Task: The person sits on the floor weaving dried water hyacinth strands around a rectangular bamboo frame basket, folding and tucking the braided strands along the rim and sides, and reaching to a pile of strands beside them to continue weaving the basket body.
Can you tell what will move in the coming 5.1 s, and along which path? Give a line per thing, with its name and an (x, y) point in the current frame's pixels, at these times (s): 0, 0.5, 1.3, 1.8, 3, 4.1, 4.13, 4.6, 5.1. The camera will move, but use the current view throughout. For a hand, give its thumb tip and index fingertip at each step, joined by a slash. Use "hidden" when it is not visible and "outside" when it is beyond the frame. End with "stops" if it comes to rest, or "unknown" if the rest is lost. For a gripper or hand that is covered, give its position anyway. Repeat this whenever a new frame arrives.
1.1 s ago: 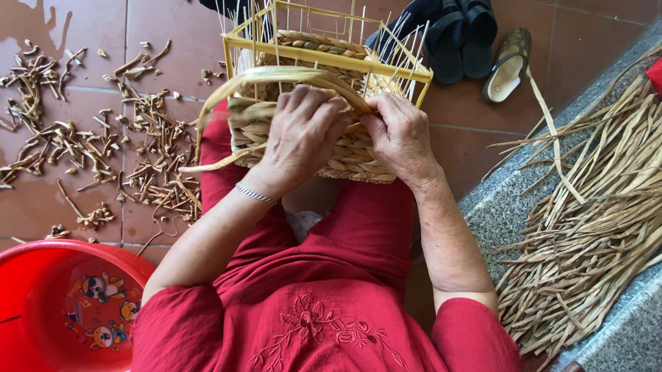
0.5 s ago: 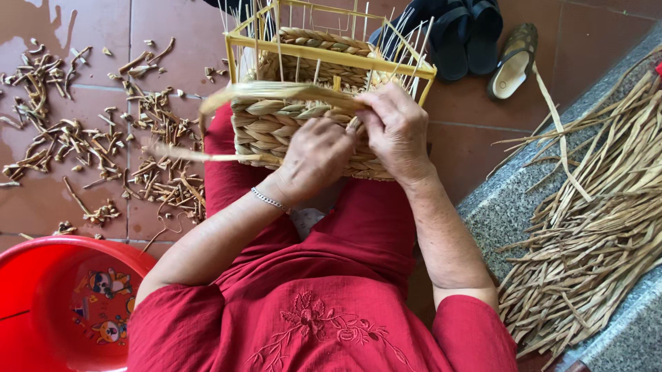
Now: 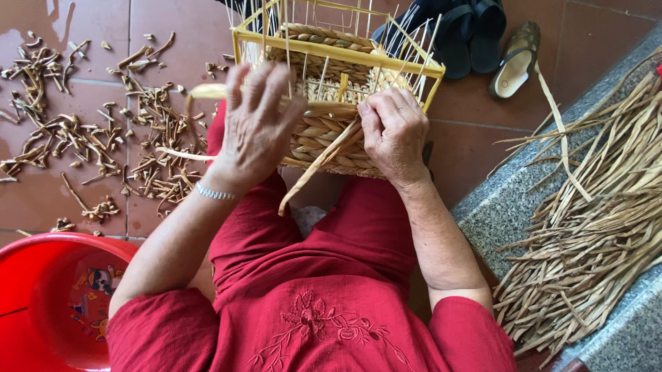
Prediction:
woven basket with bamboo frame: (333, 88) (333, 94) (331, 87) (332, 86) (329, 98) (330, 110) (329, 109) (329, 90) (330, 96)
thick pale water hyacinth strand: (219, 92) (251, 113) (293, 114) (232, 137) (258, 148) stops
slender tan water hyacinth strand: (319, 163) (334, 143) (184, 54) (412, 138) (359, 135) (307, 116) (305, 117) (293, 99) (280, 105)
left hand: (293, 112)/(296, 105) (320, 168)/(314, 142) (270, 120)/(267, 103) (331, 146)/(352, 119) (317, 118)/(341, 117) (283, 98)/(256, 78) (278, 93)/(252, 74) (243, 45)/(235, 40) (220, 27)/(221, 30)
right hand: (361, 103)/(367, 106) (359, 95)/(352, 94) (347, 137)/(350, 126) (354, 148)/(350, 144) (334, 179)/(347, 168) (371, 158)/(370, 151) (377, 160)/(376, 154) (367, 151)/(366, 140) (334, 118)/(320, 103)

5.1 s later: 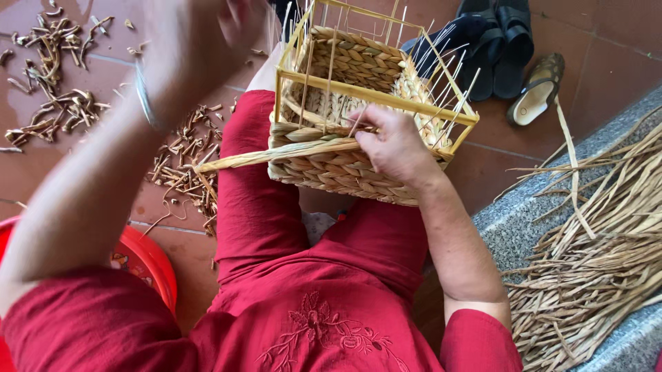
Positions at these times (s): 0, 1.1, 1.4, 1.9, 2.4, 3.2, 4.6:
woven basket with bamboo frame: (362, 114) (370, 112) (373, 106) (376, 108) (377, 110) (378, 104) (383, 109)
thick pale water hyacinth strand: (277, 153) (320, 134) (333, 128) (294, 148) (316, 139) (317, 94) (322, 106)
slender tan water hyacinth strand: (310, 117) (283, 111) (273, 110) (309, 109) (297, 118) (255, 142) hidden
left hand: (269, 39)/(270, 42) (389, 126)/(374, 115) (314, 148)/(321, 136) (249, 104)/(232, 103) (294, 153)/(294, 140) (370, 100)/(361, 93) (299, 111)/(306, 103)
right hand: (364, 137)/(351, 119) (451, 131)/(480, 103) (460, 121)/(485, 92) (463, 128)/(490, 106) (378, 134)/(370, 114) (385, 113)/(385, 105) (349, 117)/(350, 108)

